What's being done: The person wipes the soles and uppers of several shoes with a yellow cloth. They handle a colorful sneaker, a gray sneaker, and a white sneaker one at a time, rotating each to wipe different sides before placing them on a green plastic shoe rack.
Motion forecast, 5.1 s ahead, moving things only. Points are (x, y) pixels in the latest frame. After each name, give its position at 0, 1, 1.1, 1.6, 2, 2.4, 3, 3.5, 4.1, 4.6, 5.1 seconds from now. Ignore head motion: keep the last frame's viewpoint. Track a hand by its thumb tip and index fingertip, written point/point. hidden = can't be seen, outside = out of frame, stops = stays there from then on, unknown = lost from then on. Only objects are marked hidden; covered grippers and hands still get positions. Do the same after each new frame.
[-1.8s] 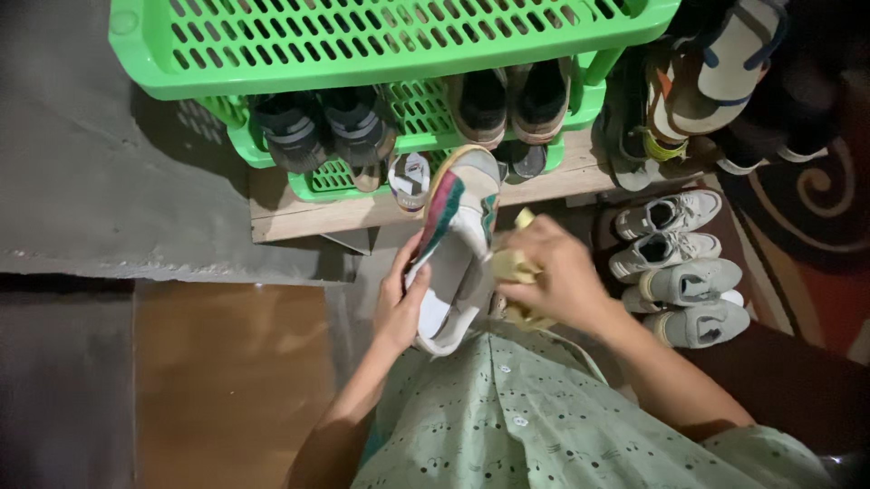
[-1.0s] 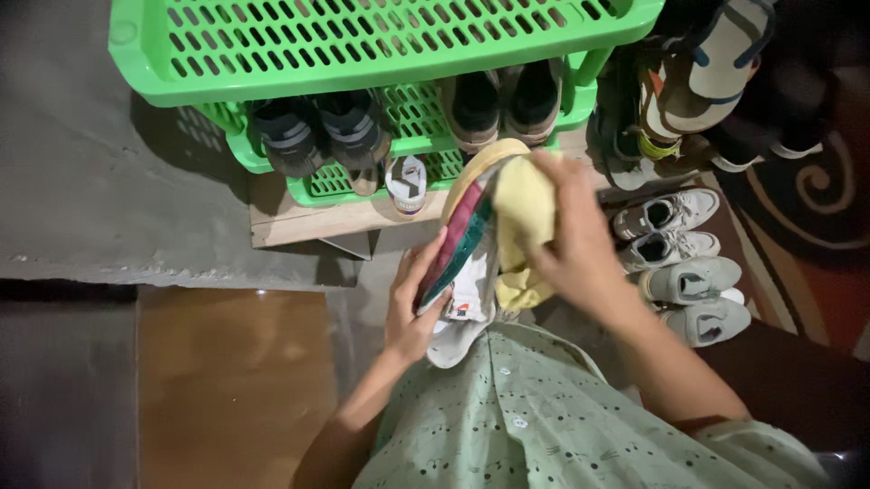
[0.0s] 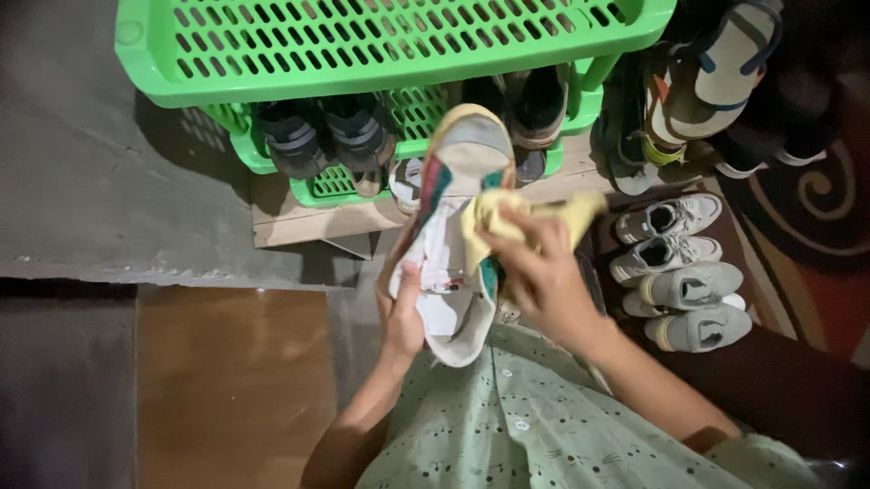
colorful pink, teal and orange sneaker: (451, 238) (457, 238) (462, 246) (462, 244) (470, 245) (477, 223) (460, 243) (464, 245) (458, 263) (462, 281) (460, 275)
yellow cloth: (510, 224) (537, 272) (519, 223) (534, 269) (520, 332) (516, 290) (524, 305) (510, 294) (518, 283) (558, 270) (545, 278)
left hand: (411, 263)/(417, 226) (399, 265)/(413, 228) (408, 268)/(420, 230) (423, 279)/(417, 235) (439, 285)/(425, 237) (478, 296)/(442, 227) (468, 294)/(420, 221) (463, 301)/(429, 233) (453, 313)/(426, 252) (445, 323)/(426, 260) (447, 319)/(428, 253)
right hand: (508, 270)/(483, 230) (539, 262)/(534, 239) (527, 251)/(532, 221) (535, 271)/(534, 240) (521, 303)/(496, 286) (497, 292)/(518, 219) (513, 291)/(513, 247) (502, 312)/(466, 290) (533, 287)/(490, 258) (575, 274)/(550, 240) (569, 262)/(541, 222)

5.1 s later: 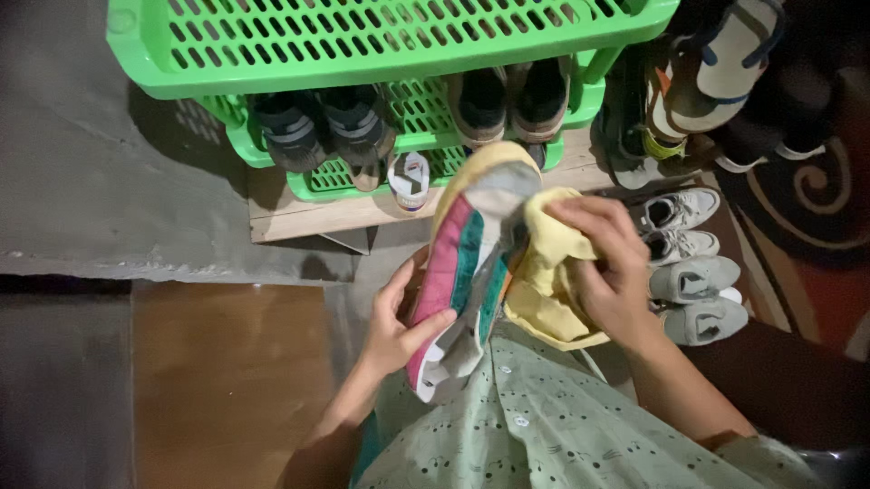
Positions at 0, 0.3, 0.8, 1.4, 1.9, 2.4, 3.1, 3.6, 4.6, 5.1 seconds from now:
colorful pink, teal and orange sneaker: (465, 269) (447, 235) (451, 225) (421, 207) (438, 233) (429, 260) (425, 266) (419, 268) (439, 249) (444, 256)
yellow cloth: (551, 272) (515, 302) (522, 280) (524, 310) (541, 314) (532, 294) (524, 285) (516, 294) (491, 292) (519, 297)
left hand: (452, 314)/(432, 247) (439, 279)/(419, 227) (449, 270)/(422, 222) (450, 270)/(399, 226) (469, 304)/(382, 264) (487, 315)/(474, 290) (470, 293)/(461, 278) (458, 288)/(446, 267) (438, 247)/(437, 226) (461, 256)/(453, 254)
right hand: (574, 255)/(547, 215) (533, 301)/(499, 269) (530, 282)/(505, 250) (493, 334)/(519, 262) (521, 313)/(523, 244) (505, 309)/(517, 242) (508, 301)/(515, 270) (527, 310)/(497, 283) (504, 298)/(467, 271) (530, 301)/(506, 260)

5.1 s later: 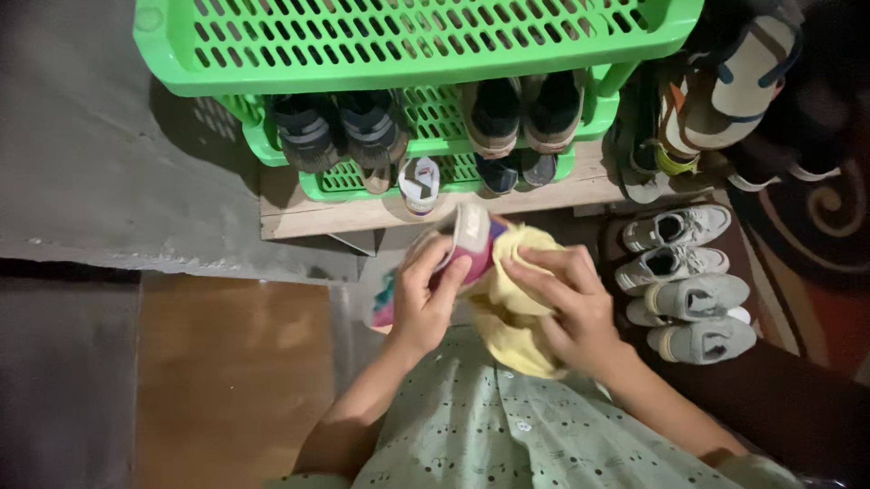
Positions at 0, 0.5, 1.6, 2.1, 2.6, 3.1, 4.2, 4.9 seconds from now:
colorful pink, teal and orange sneaker: (449, 258) (460, 300) (483, 218) (469, 230) (460, 274) (444, 266) (470, 206) (457, 194)
yellow cloth: (522, 302) (544, 357) (559, 280) (523, 312) (514, 309) (538, 309) (526, 267) (496, 253)
left hand: (466, 259)/(458, 256) (475, 282)/(462, 286) (471, 299)/(448, 238) (430, 281)/(427, 251) (443, 334)/(434, 278) (427, 287)/(432, 275) (441, 245)/(419, 210) (419, 208)/(419, 201)
right hand: (533, 306)/(510, 264) (508, 374)/(497, 314) (563, 273)/(552, 230) (521, 304)/(489, 280) (527, 287)/(488, 260) (525, 272)/(499, 257) (502, 270)/(491, 242) (491, 248)/(481, 230)

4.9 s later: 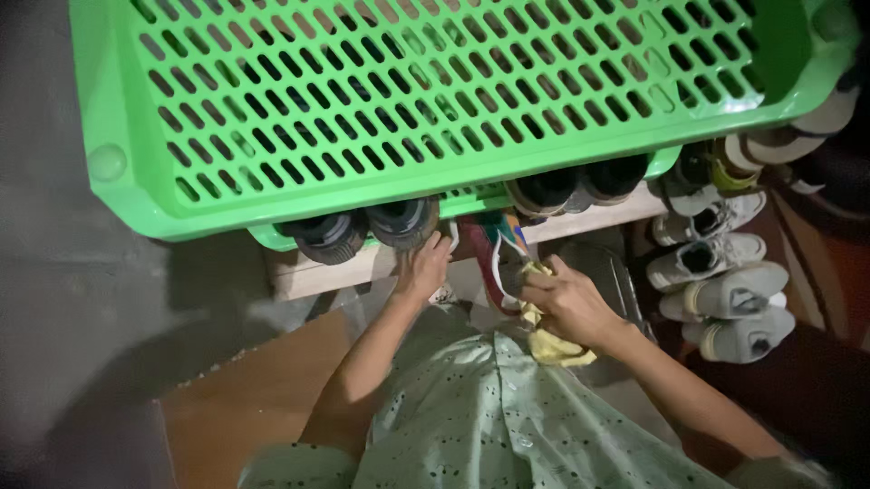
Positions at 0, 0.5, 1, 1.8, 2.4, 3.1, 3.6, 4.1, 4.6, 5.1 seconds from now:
colorful pink, teal and orange sneaker: (499, 255) (476, 246) (470, 241) (469, 231) (477, 225) stops
yellow cloth: (551, 326) (496, 277) (493, 273) (487, 268) (488, 281) (485, 283) (483, 283) (537, 322) (711, 373) (790, 389)
left hand: (447, 254)/(447, 246) (440, 254)/(445, 246) (437, 256)/(444, 243) (441, 256)/(450, 236) (449, 271)/(440, 237) (439, 287)/(435, 249) (444, 292)/(436, 249) (495, 320)/(510, 271) (637, 345)/(677, 298) (728, 355)/(764, 308)
right hand: (543, 317)/(531, 300) (485, 295)/(476, 274) (485, 278)/(477, 260) (486, 247)/(472, 226) (486, 274)/(479, 242) (481, 275)/(469, 245) (479, 270)/(469, 242) (538, 312)/(539, 279) (721, 371)/(736, 336) (802, 375)/(817, 349)

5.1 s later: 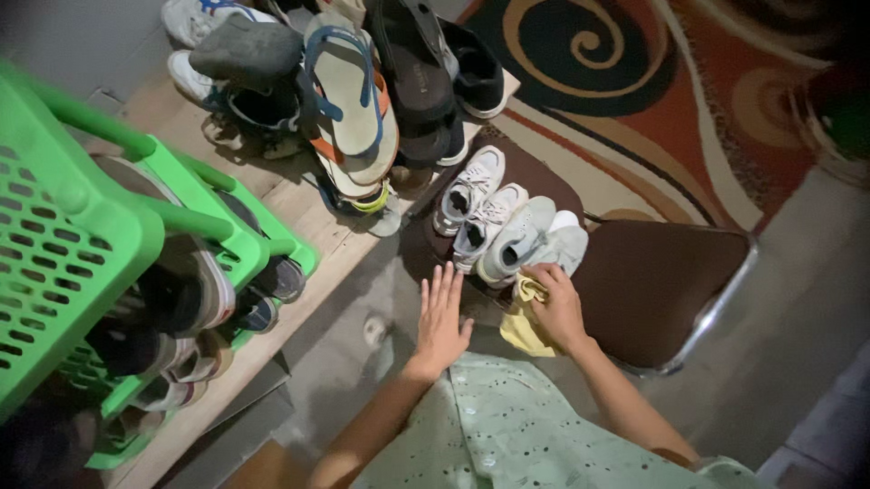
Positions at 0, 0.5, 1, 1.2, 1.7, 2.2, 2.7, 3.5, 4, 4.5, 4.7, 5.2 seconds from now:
yellow cloth: (527, 318) (532, 316) (521, 333) (527, 323) (544, 363) (574, 337) (441, 438) outside outside outside outside outside
gray laceless sneaker: (557, 255) (557, 255) (544, 273) (548, 272) (537, 271) (461, 267) (365, 337) (248, 422) (230, 445) (194, 422) (211, 408) (192, 447)
left hand: (470, 321)/(458, 270) (467, 295)/(464, 250) (478, 310)/(483, 270) (484, 311)/(487, 272) (527, 295)/(508, 255) (448, 308)/(431, 262) (306, 419)/(291, 375) outside outside outside outside outside
right hand: (533, 297)/(525, 270) (532, 300)/(537, 280) (527, 313)/(532, 293) (535, 309)/(543, 289) (540, 352)/(544, 317) (560, 310)/(595, 272) (473, 403)/(406, 396) outside/(222, 467) outside outside/(250, 468) outside/(266, 456) (308, 485)/outside

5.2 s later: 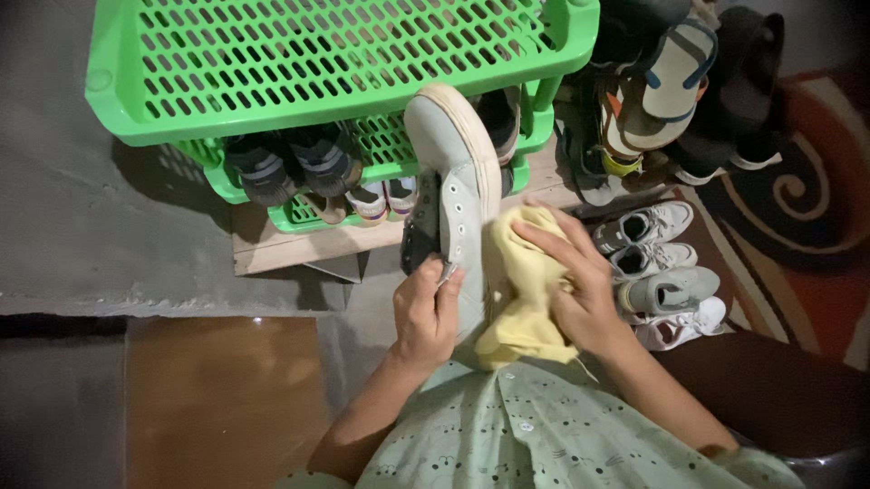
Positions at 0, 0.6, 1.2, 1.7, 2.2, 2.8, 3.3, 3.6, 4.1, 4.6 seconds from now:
yellow cloth: (527, 288) (513, 284) (504, 300) (555, 264) (512, 248) (543, 236) (603, 189) (570, 244) (493, 315) (487, 290)
gray laceless sneaker: (451, 217) (456, 243) (443, 242) (438, 244) (458, 267) (458, 266) (444, 255) (436, 263) (436, 264) (432, 269)
left hand: (457, 272)/(449, 268) (445, 298)/(438, 298) (441, 287)/(439, 291) (439, 276)/(430, 275) (481, 298)/(476, 266) (472, 298)/(467, 290) (457, 288)/(450, 276) (431, 268)/(422, 258) (423, 264)/(416, 259) (417, 259)/(408, 250)
right hand: (556, 284)/(519, 227) (546, 278)/(497, 231) (535, 304)/(480, 267) (565, 265)/(568, 205) (520, 248)/(525, 193) (553, 216)/(576, 172) (683, 187)/(761, 146) (567, 241)/(574, 185) (518, 356)/(475, 337) (479, 383)/(473, 275)

